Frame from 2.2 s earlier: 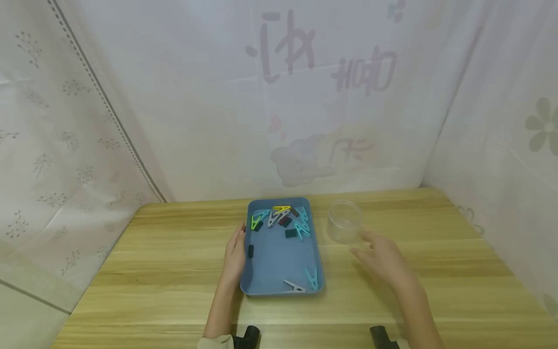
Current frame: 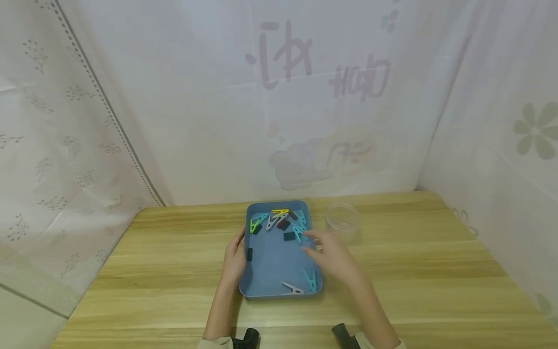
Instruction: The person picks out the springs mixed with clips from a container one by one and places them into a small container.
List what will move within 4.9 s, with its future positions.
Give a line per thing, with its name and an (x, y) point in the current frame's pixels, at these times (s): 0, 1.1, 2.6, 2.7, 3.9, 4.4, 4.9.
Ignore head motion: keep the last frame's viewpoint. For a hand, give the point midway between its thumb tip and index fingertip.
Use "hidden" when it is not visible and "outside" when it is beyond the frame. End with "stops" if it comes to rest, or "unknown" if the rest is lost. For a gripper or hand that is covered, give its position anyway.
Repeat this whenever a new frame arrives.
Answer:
small dark green spring: (249, 254) (249, 254) (249, 254) (249, 254) (252, 251) (256, 247) (258, 246)
right hand: (314, 242) (288, 244) (264, 253) (263, 253) (261, 254) (265, 252) (266, 249)

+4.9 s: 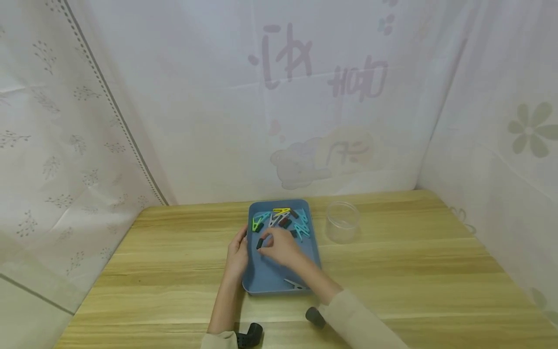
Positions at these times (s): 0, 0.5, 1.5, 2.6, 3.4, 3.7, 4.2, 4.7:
small dark green spring: (260, 243) (264, 239) (277, 236) (287, 234) (295, 228) (297, 227) (302, 224) (307, 221)
right hand: (268, 246) (273, 241) (286, 237) (295, 237) (303, 231) (307, 229) (312, 226) (317, 223)

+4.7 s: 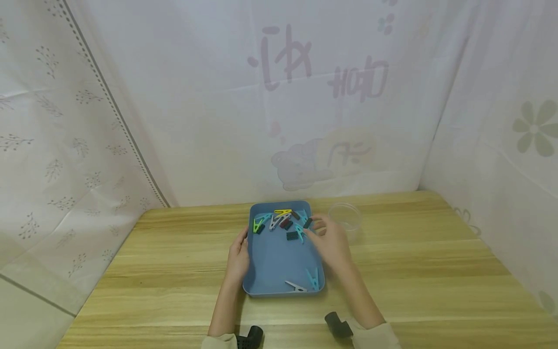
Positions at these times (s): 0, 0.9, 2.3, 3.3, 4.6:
small dark green spring: (308, 223) (316, 220) (328, 216) (340, 215) (352, 215)
right hand: (318, 224) (326, 221) (338, 217) (351, 216) (363, 218)

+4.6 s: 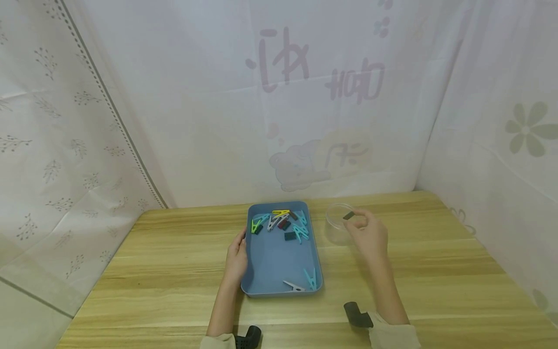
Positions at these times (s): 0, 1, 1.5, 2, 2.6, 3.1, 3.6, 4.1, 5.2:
right hand: (360, 218) (362, 220) (362, 219) (360, 218) (355, 215) (344, 217) (336, 220) (332, 222) (316, 227)

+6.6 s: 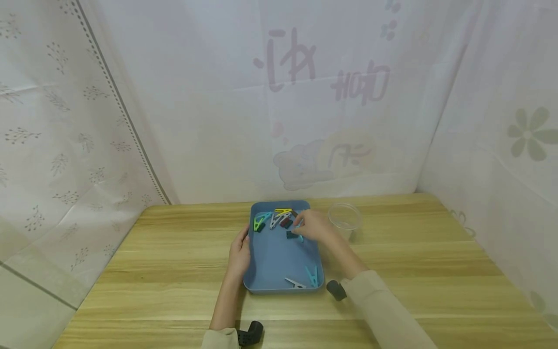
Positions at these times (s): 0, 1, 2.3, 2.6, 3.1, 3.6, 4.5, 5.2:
small dark green spring: (292, 236) (292, 236) (289, 232) (288, 231) (289, 228) (286, 225) stops
right hand: (304, 230) (305, 237) (302, 237) (304, 236) (302, 233) (300, 228) (294, 226) (297, 221)

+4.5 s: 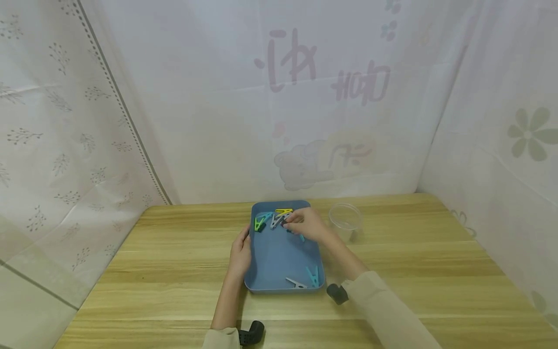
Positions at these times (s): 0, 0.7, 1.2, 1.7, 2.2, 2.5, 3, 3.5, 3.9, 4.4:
small dark green spring: (284, 223) (285, 221) (287, 219) (291, 217) (296, 216) (299, 217) (305, 219) (310, 217) (314, 214) (319, 213)
right hand: (295, 226) (297, 221) (299, 218) (303, 218) (309, 220) (312, 221) (316, 223) (321, 222) (326, 219) (330, 218)

